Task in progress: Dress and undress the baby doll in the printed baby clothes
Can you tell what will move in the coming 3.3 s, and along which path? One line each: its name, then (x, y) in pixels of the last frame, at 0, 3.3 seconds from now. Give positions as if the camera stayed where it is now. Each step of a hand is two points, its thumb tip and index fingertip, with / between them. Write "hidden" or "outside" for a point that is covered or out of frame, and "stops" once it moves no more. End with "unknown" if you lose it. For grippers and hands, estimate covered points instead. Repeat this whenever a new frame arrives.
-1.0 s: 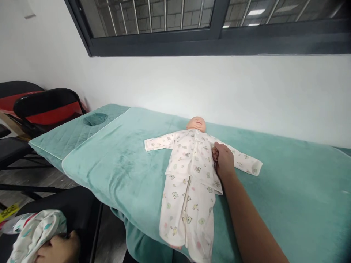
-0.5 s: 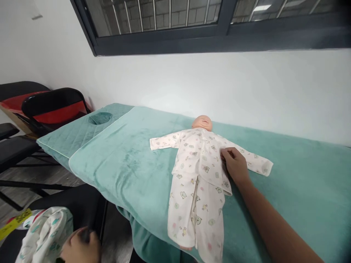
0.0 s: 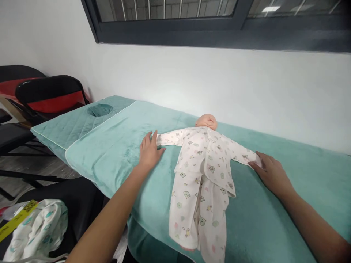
left hand: (162, 147)/(156, 134) (86, 216)/(85, 218)
right hand: (252, 163)/(255, 155) (263, 167)/(263, 163)

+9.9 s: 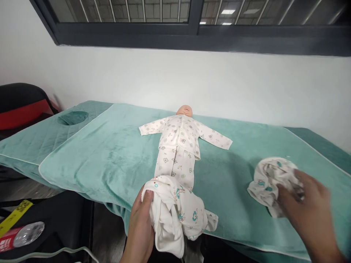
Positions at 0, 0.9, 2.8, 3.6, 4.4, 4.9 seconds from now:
white baby pants with teal prints: (175, 212) (186, 202) (278, 236) (260, 179) (275, 225) (304, 201)
crumpled white top with teal prints: (274, 184) (252, 147) stops
left hand: (150, 186)/(151, 181) (162, 185)/(163, 185) (226, 257)/(222, 214) (206, 147)/(196, 153) (271, 154)/(264, 162) (181, 147)/(181, 142)
right hand: (278, 187)/(285, 170) (220, 190)/(221, 185) (323, 178)/(305, 186) (293, 177)/(301, 179) (255, 218)/(248, 204) (299, 157)/(298, 154)

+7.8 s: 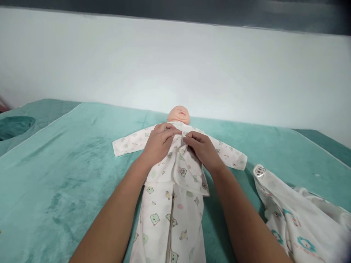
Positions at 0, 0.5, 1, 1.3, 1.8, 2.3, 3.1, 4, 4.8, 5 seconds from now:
white baby shirt with small pastel prints: (178, 159) (177, 158) (178, 161) (172, 159) (174, 157) (174, 158) (202, 167) (136, 155) (138, 157) (142, 159)
baby doll: (178, 142) (178, 142) (178, 142) (178, 142) (178, 142) (178, 142) (178, 142) (177, 145) (180, 142) (184, 139)
left hand: (172, 135)/(183, 135) (173, 135)/(182, 136) (177, 147)/(182, 147) (177, 148)/(178, 151) (177, 147)/(179, 149) (176, 144)/(179, 149) (114, 138)/(114, 138) (139, 130)/(143, 128) (134, 133)/(140, 128) (132, 137)/(139, 131)
right hand: (184, 139)/(190, 145) (185, 136)/(186, 141) (192, 134)/(195, 143) (176, 156)/(191, 163) (184, 149)/(184, 155) (183, 142)/(186, 149) (242, 163)/(245, 163) (148, 138)/(143, 133) (153, 135)/(150, 129) (160, 129)/(158, 125)

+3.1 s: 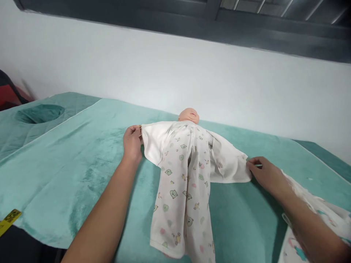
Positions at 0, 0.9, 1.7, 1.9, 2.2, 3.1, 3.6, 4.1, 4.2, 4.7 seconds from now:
white baby shirt with small pastel prints: (215, 155) (156, 146) (160, 146) (163, 148) (166, 149) (220, 158) (223, 162) (219, 161) (219, 162) (214, 157)
baby doll: (188, 142) (187, 142) (191, 139) (195, 137) (195, 136) (193, 141) (190, 139) (179, 138) (179, 138) (171, 132)
left hand: (140, 129)/(140, 129) (156, 126)/(159, 124) (153, 127)/(157, 124) (151, 130)/(156, 126) (153, 136)/(158, 132) (158, 134)/(164, 125) (217, 144)/(214, 141) (208, 144)/(208, 138) (208, 145)/(210, 141) (202, 130)/(205, 128)
right hand: (245, 161)/(247, 161) (163, 133)/(159, 129) (169, 130)/(165, 126) (175, 126)/(173, 123) (177, 126)/(175, 122) (211, 138)/(207, 131) (226, 144)/(219, 136) (226, 144)/(219, 138) (225, 144)/(219, 138) (235, 144)/(230, 139)

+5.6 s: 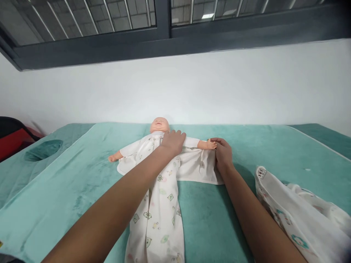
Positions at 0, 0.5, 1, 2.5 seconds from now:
white baby shirt with small pastel prints: (193, 164) (189, 164) (191, 171) (191, 171)
white baby pants with small pastel prints: (158, 205) (158, 205) (156, 204) (154, 228)
left hand: (179, 143)/(183, 139) (149, 143)/(149, 140) (148, 149)/(144, 146) (138, 198)/(137, 191)
right hand: (212, 144)/(211, 141) (197, 147)/(194, 143) (167, 148)/(172, 144) (169, 194)/(174, 188)

